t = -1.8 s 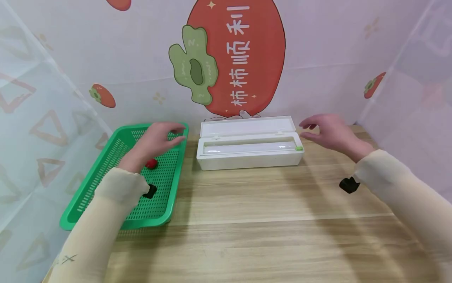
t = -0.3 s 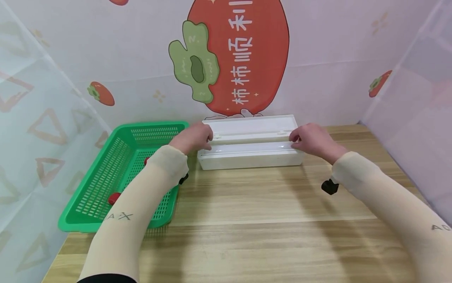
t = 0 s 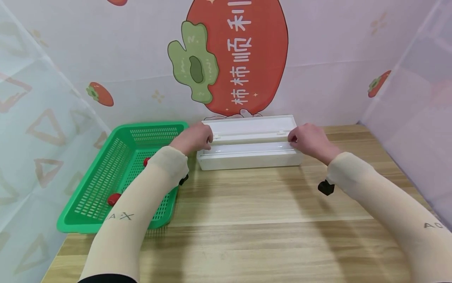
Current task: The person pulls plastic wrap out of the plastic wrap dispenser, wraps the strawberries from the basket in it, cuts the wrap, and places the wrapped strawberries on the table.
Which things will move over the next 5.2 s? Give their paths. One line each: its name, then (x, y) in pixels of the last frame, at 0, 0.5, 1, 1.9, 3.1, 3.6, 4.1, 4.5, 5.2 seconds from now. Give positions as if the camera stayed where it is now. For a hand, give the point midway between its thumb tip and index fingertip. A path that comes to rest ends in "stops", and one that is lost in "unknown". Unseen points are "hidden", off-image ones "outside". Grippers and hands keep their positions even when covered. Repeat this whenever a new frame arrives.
clear plastic wrap sheet: (250, 146) (250, 146) (250, 146) (250, 146) (251, 145) (251, 144) (251, 142) (251, 140) (251, 137)
left hand: (207, 146) (204, 145) (208, 150) (214, 148) (208, 144) (205, 141) (202, 139) (205, 137) (203, 131)
right hand: (289, 143) (290, 141) (290, 139) (290, 137) (289, 136) (290, 135) (290, 133) (292, 130) (296, 124)

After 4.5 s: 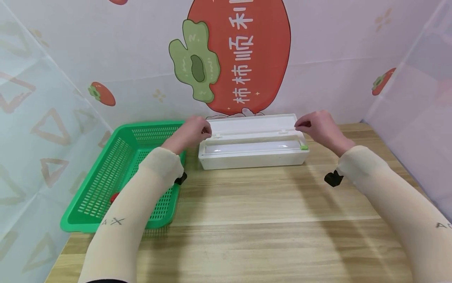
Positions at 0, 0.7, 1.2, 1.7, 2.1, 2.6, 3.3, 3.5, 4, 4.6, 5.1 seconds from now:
clear plastic wrap sheet: (253, 139) (253, 136) (253, 133) (254, 130) (255, 127) (256, 123) (257, 120) (258, 120) (258, 125) (259, 137) (261, 151)
left hand: (207, 136) (205, 131) (204, 124) (203, 116) (201, 110) (199, 101) (195, 98) (194, 100) (188, 111) (186, 134) (190, 164)
right hand: (294, 129) (298, 123) (302, 118) (304, 109) (306, 103) (312, 93) (323, 85) (327, 85) (335, 93) (340, 120) (344, 149)

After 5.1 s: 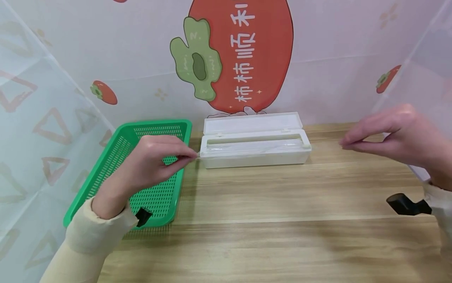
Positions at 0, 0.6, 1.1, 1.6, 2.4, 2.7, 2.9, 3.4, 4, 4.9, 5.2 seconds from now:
clear plastic wrap sheet: (263, 149) (263, 166) (260, 175) (259, 180) (258, 185) (258, 186) (257, 187) stops
left hand: (191, 163) (198, 196) (205, 210) (205, 213) (208, 218) (206, 219) (205, 219) (204, 221) (203, 232) stops
right hand: (347, 148) (338, 176) (320, 192) (313, 199) (304, 207) (303, 213) (303, 216) (302, 221) (306, 223) (315, 227) (312, 225)

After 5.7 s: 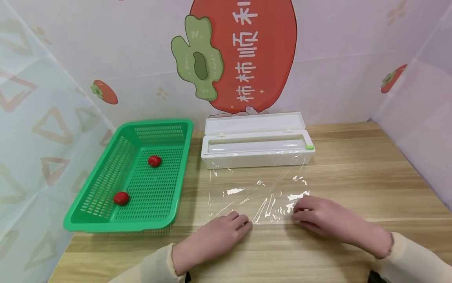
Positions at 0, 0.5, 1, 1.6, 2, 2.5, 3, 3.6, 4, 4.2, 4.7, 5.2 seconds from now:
left hand: (243, 228) (244, 227) (227, 229) (212, 230) (207, 231) (207, 232) (208, 224) (162, 155) (157, 148) (156, 149) (156, 157) (155, 161)
right hand: (290, 223) (269, 233) (293, 229) (309, 229) (310, 230) (308, 228) (311, 228) stops

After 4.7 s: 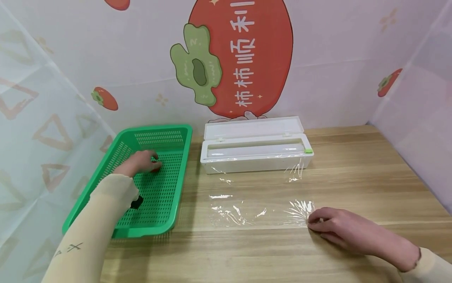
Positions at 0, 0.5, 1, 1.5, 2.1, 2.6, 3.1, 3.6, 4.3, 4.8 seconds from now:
red strawberry: (155, 166) (155, 165) (156, 159) (163, 149) (201, 148) (241, 172) (264, 193) (265, 206) (262, 205) (260, 206)
left hand: (155, 162) (155, 166) (156, 160) (164, 150) (202, 151) (241, 177) (264, 198) (264, 211) (261, 212) (258, 211)

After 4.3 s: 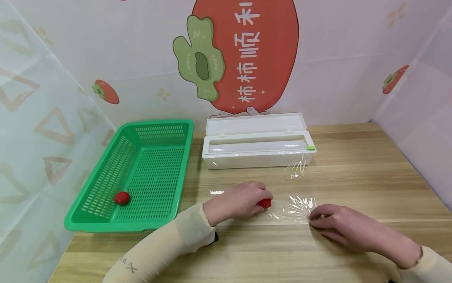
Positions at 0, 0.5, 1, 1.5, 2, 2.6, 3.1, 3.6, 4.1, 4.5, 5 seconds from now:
left hand: (262, 208) (260, 208) (259, 209) (259, 207) (260, 205) (261, 205) (252, 214) (249, 224) (252, 215) (255, 208) (257, 205)
right hand: (312, 231) (312, 231) (311, 230) (303, 216) (284, 213) (260, 205) (259, 203) stops

